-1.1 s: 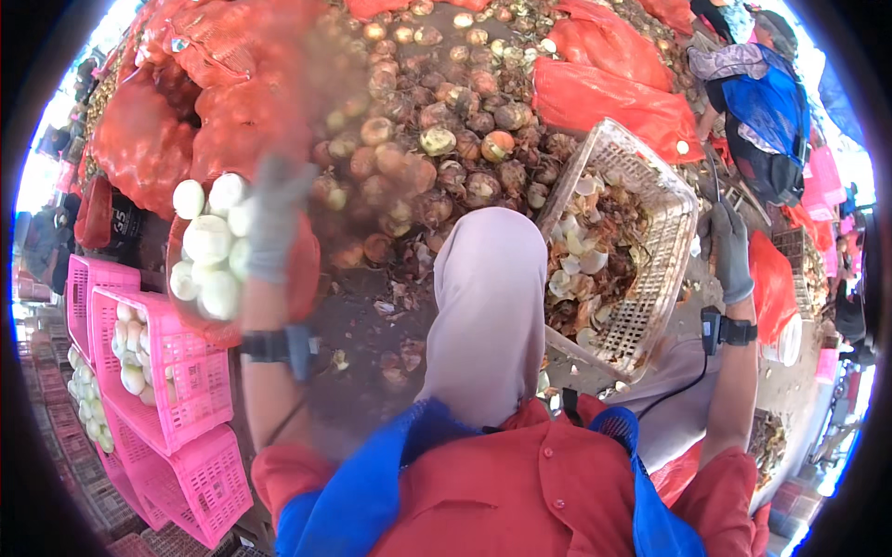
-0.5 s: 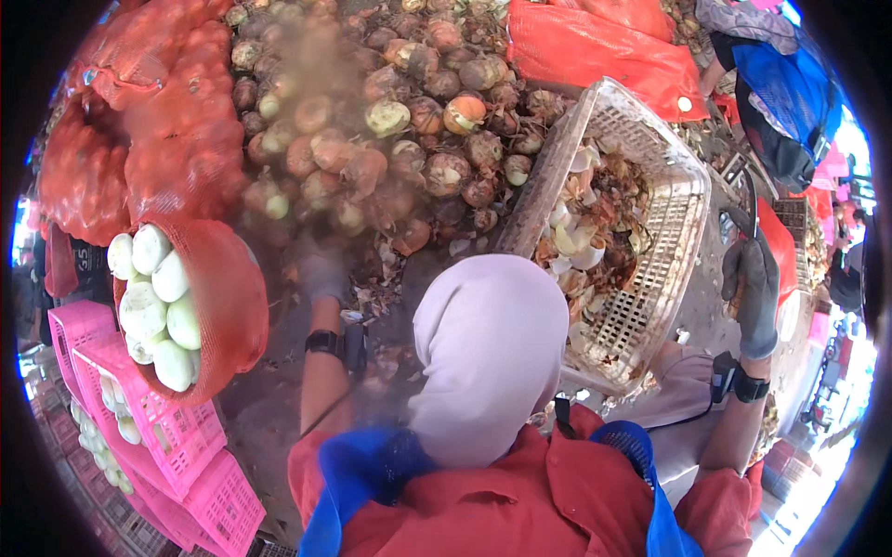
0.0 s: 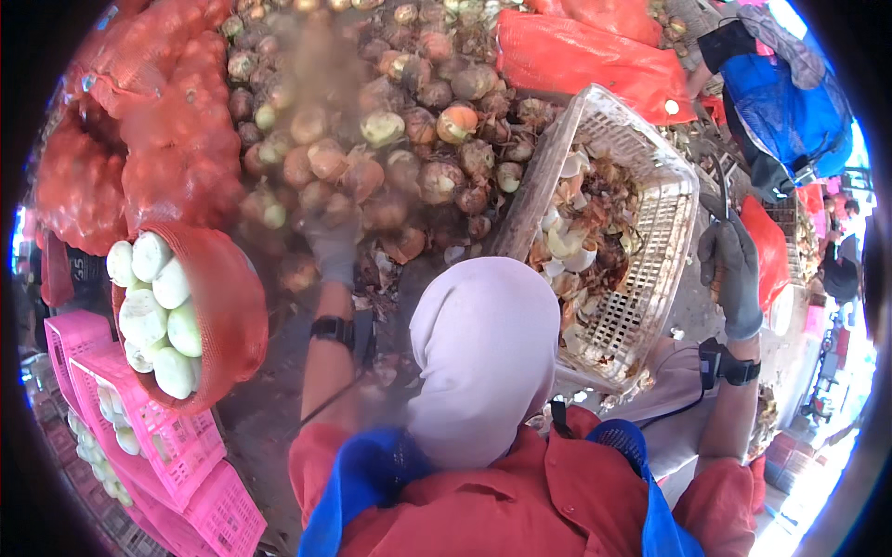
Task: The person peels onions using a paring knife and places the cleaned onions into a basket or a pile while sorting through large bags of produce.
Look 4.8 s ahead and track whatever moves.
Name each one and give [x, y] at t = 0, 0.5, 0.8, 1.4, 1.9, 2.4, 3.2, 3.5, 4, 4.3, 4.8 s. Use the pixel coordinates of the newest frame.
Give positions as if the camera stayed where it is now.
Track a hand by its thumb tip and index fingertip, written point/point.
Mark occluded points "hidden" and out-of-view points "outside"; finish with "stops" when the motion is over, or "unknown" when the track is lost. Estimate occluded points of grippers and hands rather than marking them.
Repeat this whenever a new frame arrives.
paring knife: [723, 189] [740, 212] [785, 271] [742, 243] [708, 193] [672, 218] [767, 276] [793, 244] [706, 280] [688, 264] [734, 251]
pale yellow onion: [329, 209] [626, 143] [756, 284] hidden hidden hidden hidden hidden hidden hidden hidden
large brown-skinned onion: hidden hidden hidden hidden hidden hidden [740, 275] [705, 249] [692, 242] [686, 236] [686, 212]
left hand: [349, 218]/[323, 196] [591, 65]/[652, 143] [771, 286]/[755, 263] [440, 22]/outside [333, 255]/[312, 245] [457, 202]/[434, 173] [752, 258]/[739, 239] [713, 282]/[725, 230] [716, 206]/[702, 181] [708, 227]/[696, 183] [702, 195]/[691, 155]
right hand: [726, 219]/[707, 200] [706, 273]/[718, 194] [769, 312]/[761, 240] [737, 252]/[749, 222] [695, 234]/[691, 204] [658, 237]/[673, 184] [740, 312]/[759, 242] [770, 278]/[762, 253] [706, 312]/[691, 301] [684, 292]/[661, 296] [724, 273]/[707, 253]

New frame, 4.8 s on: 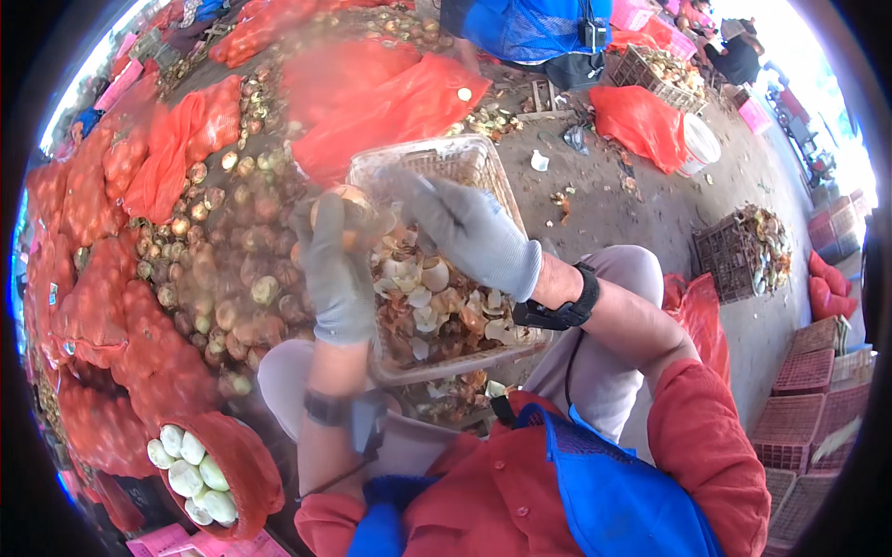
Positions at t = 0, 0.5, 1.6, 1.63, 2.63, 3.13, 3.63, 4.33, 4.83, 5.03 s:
paring knife: [415, 192] [440, 174] [386, 257] [387, 258] [421, 250] [352, 203] [411, 132] [390, 200] [380, 173] [433, 189]
large brown-skinned onion: [347, 219] [370, 205] [373, 243] [373, 242] [305, 222] [346, 236] [360, 237] [352, 227] [359, 232] [367, 231]
left hand: [329, 207]/[327, 186] [385, 233]/[355, 175] [389, 247]/[378, 217] [393, 251]/[380, 218] [271, 241]/[306, 189] [354, 253]/[350, 199] [342, 267]/[352, 198] [320, 253]/[351, 204] [333, 257]/[356, 205] [372, 251]/[356, 198]
right hand: [401, 219]/[407, 214] [412, 193]/[403, 168] [427, 258]/[418, 234] [429, 257]/[419, 234] [431, 281]/[425, 282] [400, 242]/[386, 208] [433, 165]/[404, 193] [402, 244]/[373, 213] [423, 185]/[409, 165] [416, 213]/[420, 150]

